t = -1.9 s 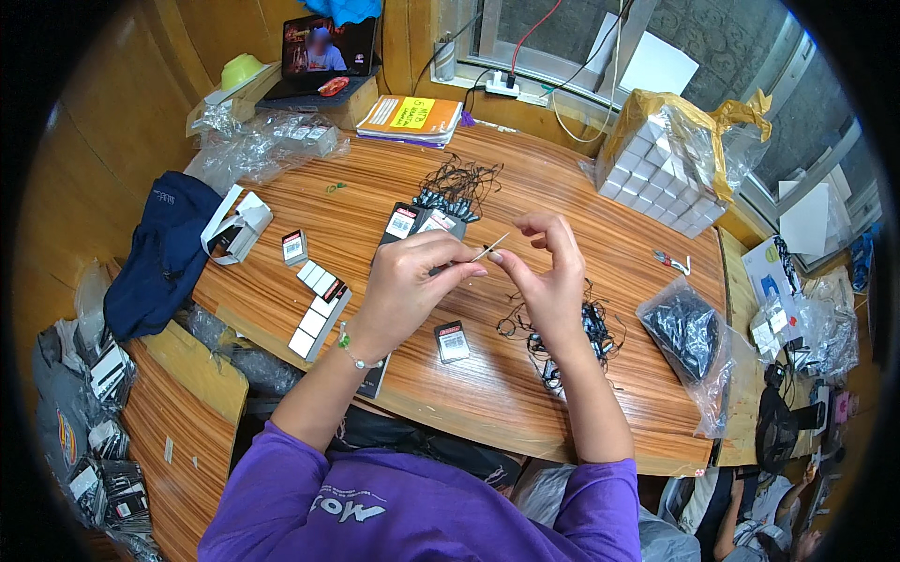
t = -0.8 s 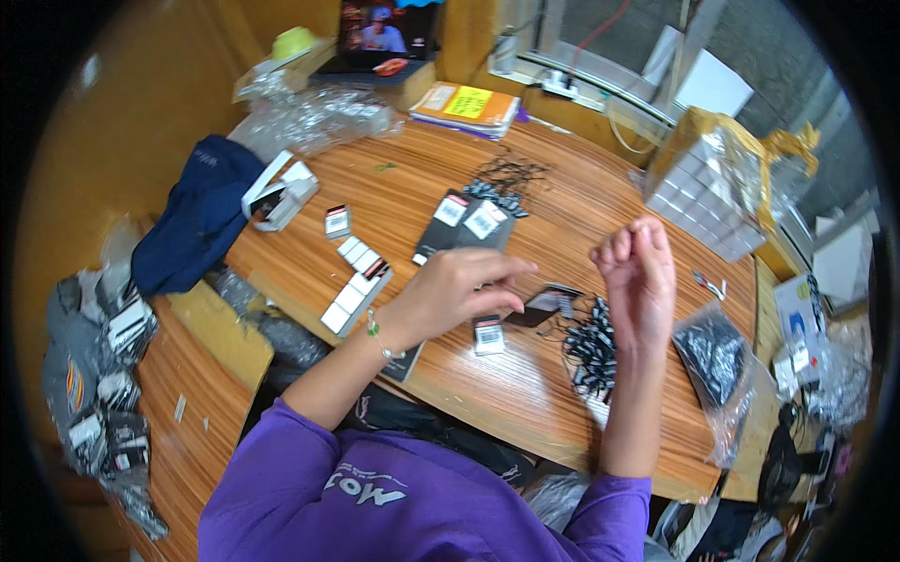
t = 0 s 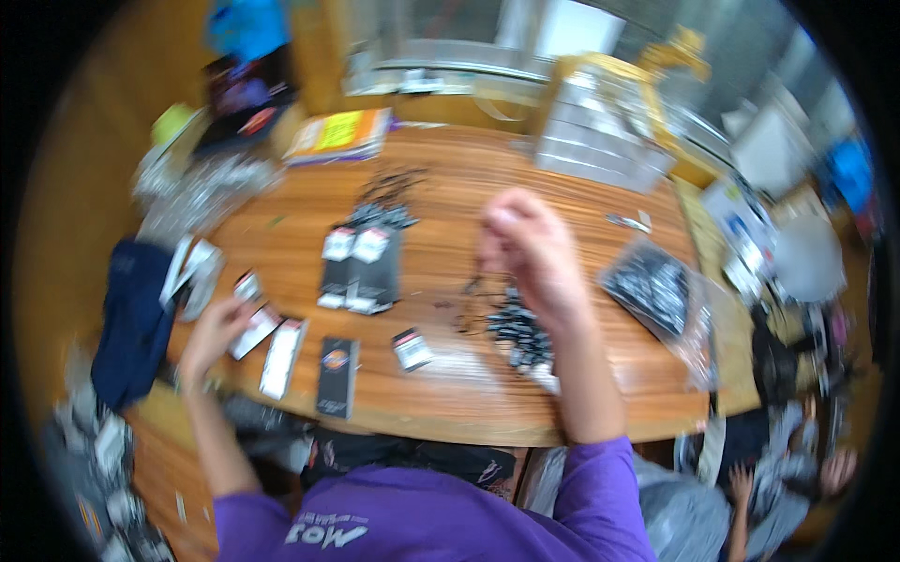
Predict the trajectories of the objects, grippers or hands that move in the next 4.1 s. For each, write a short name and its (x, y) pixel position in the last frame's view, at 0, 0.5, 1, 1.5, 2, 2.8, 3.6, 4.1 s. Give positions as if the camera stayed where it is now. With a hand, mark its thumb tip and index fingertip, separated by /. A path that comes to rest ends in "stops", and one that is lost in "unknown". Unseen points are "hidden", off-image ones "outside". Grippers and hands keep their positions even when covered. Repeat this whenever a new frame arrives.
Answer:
black hang tag: hidden hidden (501, 304) (471, 297) (479, 301) (491, 307) (463, 309) (476, 306)
white label tag with black top: (255, 332) (261, 336) (267, 340) (274, 344) (270, 345) (433, 256) (435, 256) (458, 239)
left hand: (252, 323)/(245, 323) (229, 331)/(232, 324) (241, 333)/(244, 323) (263, 330)/(262, 316) (263, 331)/(257, 314) (419, 248)/(410, 215) (442, 256)/(449, 232) (432, 258)/(456, 236)
right hand: (497, 211)/(487, 214) (463, 205)/(457, 213) (466, 196)/(460, 206) (527, 201)/(512, 205) (476, 230)/(465, 211) (472, 239)/(482, 218) (479, 243)/(484, 214) (472, 230)/(473, 205)

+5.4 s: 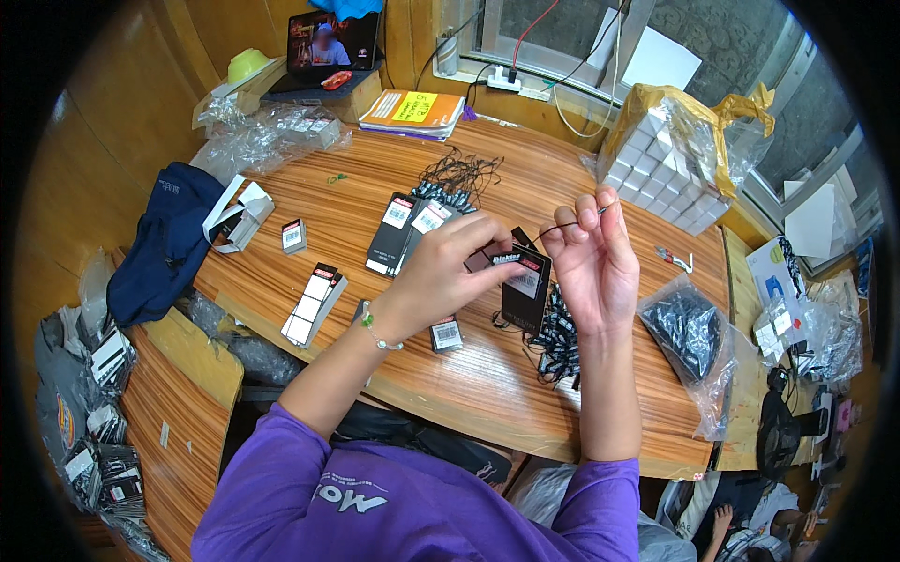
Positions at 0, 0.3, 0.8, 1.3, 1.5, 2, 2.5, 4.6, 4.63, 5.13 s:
black hang tag: (525, 295) (486, 276) (502, 284) (504, 303) (479, 304) (483, 294) (484, 308) (399, 248) (400, 246) (391, 232)
black cord with plastic seal: (509, 257) (492, 238) (493, 238) (489, 251) (486, 257) (485, 254) (478, 256) (454, 183) (455, 182) hidden
left hand: (516, 281)/(504, 252) (499, 252)/(489, 231) (501, 252)/(490, 229) (493, 261)/(486, 243) (492, 267)/(487, 249) (484, 264)/(483, 247) (480, 270)/(481, 251) (401, 218)/(398, 191) (400, 218)/(397, 192) (387, 296)/(392, 261)
right hand: (616, 206)/(606, 199) (547, 228)/(535, 210) (525, 241)/(533, 231) (514, 253)/(524, 242) (510, 261)/(514, 254) (505, 254)/(509, 251) (495, 252)/(498, 252) (473, 135)/(464, 140) (472, 137)/(464, 140) (462, 297)/(463, 284)

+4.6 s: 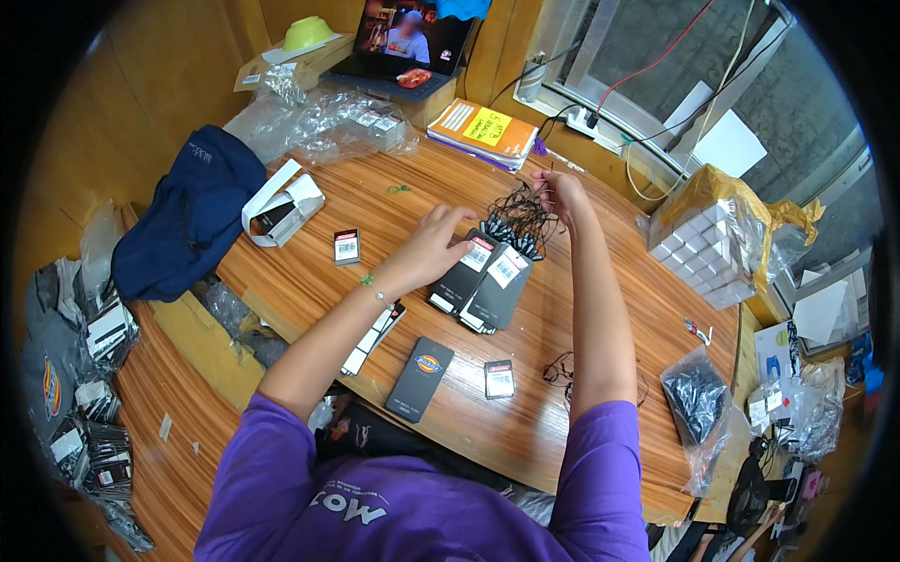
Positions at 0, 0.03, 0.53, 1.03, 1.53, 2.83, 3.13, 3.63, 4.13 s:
black hang tag: (420, 378) (420, 378) (420, 378) (420, 378) (422, 373) (501, 387) (506, 397) (528, 388) (552, 368)
small barcode tag: (498, 378) (498, 378) (498, 378) (498, 378) (501, 370) (505, 380) (509, 391) (529, 386) (555, 365)
black cord with plastic seal: hidden hidden hidden hidden hidden hidden (602, 340) (629, 347) (563, 346)
left hand: (471, 249)/(471, 219) (470, 250)/(470, 220) (456, 337)/(464, 300) (417, 366)/(427, 333) (421, 369)/(424, 336) (492, 365)/(496, 348) (500, 377)/(507, 360) (518, 378)/(528, 373) (542, 353)/(549, 346)
right hand: (545, 171)/(534, 172) (543, 172)/(533, 173) (522, 344)/(523, 330) (503, 376)/(510, 354) (502, 368)/(508, 359) (611, 339)/(614, 337) (605, 332)/(607, 331) (633, 325)/(633, 324) (559, 335)/(564, 328)

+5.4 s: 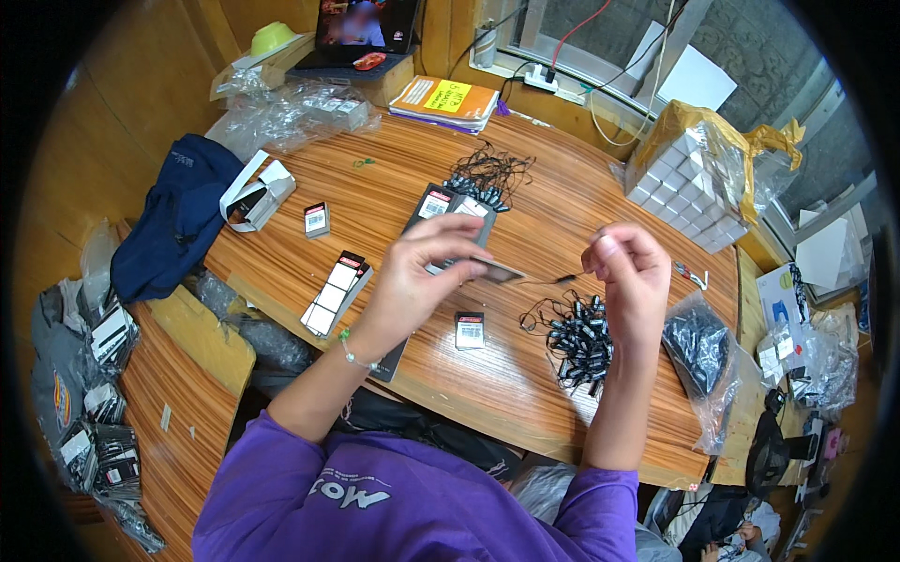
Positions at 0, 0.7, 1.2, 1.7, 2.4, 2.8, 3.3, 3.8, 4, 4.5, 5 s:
black hang tag: hidden (492, 248) (498, 248) (500, 249) (511, 243) (506, 254) (502, 257) (499, 296) (571, 294) (518, 319) (507, 297)
black cord with plastic seal: (565, 278) hidden hidden (495, 293) (496, 294) (494, 298) (503, 300) (512, 302) (561, 276) (546, 294) (522, 285)
white label tag with black top: (333, 292) (333, 292) (333, 292) (333, 292) (333, 292) (333, 292) (333, 292) (332, 294) (332, 294) (377, 273) (507, 267)
left hand: (475, 269)/(485, 257) (483, 254)/(486, 236) (493, 262)/(495, 250) (495, 266)/(494, 256) (501, 264)/(500, 251) (496, 267)/(499, 251) (499, 294)/(515, 281) (422, 266)/(429, 235) (347, 268)/(349, 244) (384, 250)/(388, 223) (511, 266)/(509, 244)
right hand: (599, 239)/(592, 239) (513, 262)/(520, 263) (513, 255)/(517, 258) (513, 266)/(518, 267) (511, 250)/(517, 254) (515, 265)/(514, 258) (553, 239)/(545, 241) (610, 234)/(598, 224) (627, 235)/(617, 224) (559, 251)/(550, 233) (533, 257)/(538, 248)

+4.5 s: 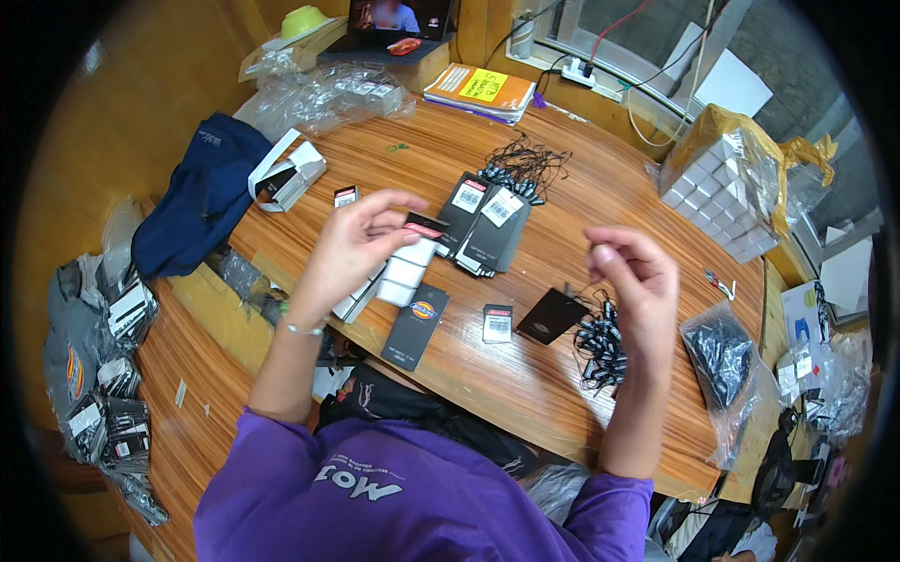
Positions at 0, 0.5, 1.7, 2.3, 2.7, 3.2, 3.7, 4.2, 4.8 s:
black hang tag: (551, 316) (542, 293) (526, 298) (561, 291) (530, 297) (549, 283) (551, 280) (556, 284) (538, 297)
small barcode tag: hidden hidden hidden hidden hidden (552, 276) (544, 278) (542, 285) (539, 293)
black cord with plastic seal: (581, 292) (557, 281) hidden (576, 256) (581, 241) (559, 271) (555, 248) (553, 254) (547, 262)
white label tag with black top: (409, 260) (550, 262) (510, 198) hidden hidden hidden hidden hidden hidden
left hand: (416, 236)/(422, 209) (548, 261)/(547, 238) (537, 265)/(553, 254) (526, 256)/(538, 248) (559, 292)/(556, 251) (546, 275)/(540, 264) (541, 255)/(538, 239) (542, 251)/(534, 249) (536, 253)/(527, 259)
right hand: (597, 249)/(588, 229) (570, 253)/(576, 244) (573, 245)/(565, 237) (655, 237)/(643, 236) (631, 229)/(619, 225) (659, 231)/(644, 226) (584, 251)/(578, 236) (580, 262)/(585, 233) (563, 270)/(571, 244)

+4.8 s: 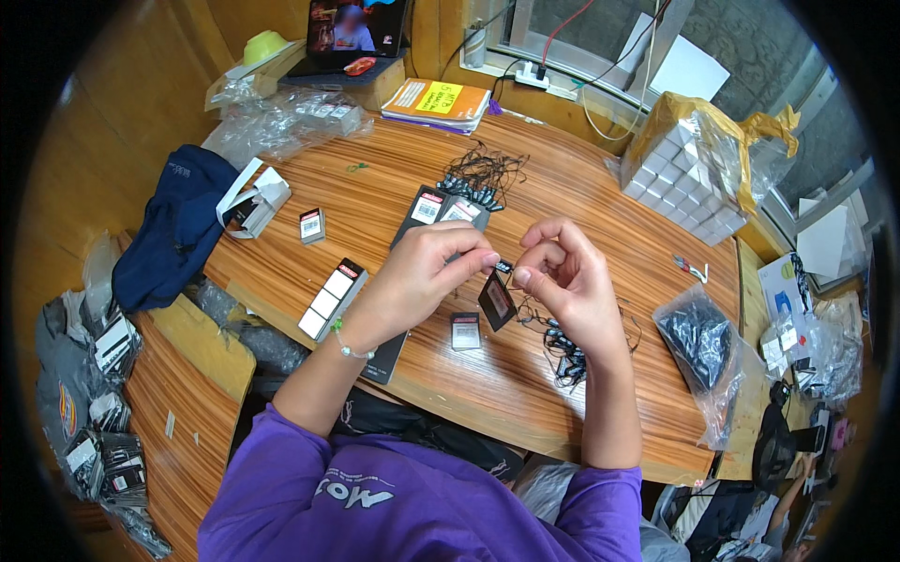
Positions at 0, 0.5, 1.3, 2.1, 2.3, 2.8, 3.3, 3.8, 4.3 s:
black hang tag: (496, 301) (493, 308) (516, 306) (453, 233) stops
small barcode tag: (498, 296) (494, 302) (529, 285) (465, 211) stops
black cord with plastic seal: (502, 266) (503, 278) (561, 214) (497, 169) (494, 171) (487, 180) (491, 177) hidden hidden
left hand: (490, 258)/(482, 265) (492, 268)/(486, 280) (512, 288)/(507, 237) (457, 222)/(459, 188) (454, 223)/(454, 194) (476, 263)/(484, 219) (477, 261)/(486, 217) (457, 236)/(455, 187) (391, 350)/(401, 302)
right hand: (518, 272)/(524, 246) (514, 279)/(524, 255) (559, 222)/(533, 252) (529, 105)/(516, 117) (515, 113)/(503, 125) (506, 139)/(493, 148) (512, 147)/(500, 152) (505, 155)/(503, 155) (468, 339)/(476, 305)

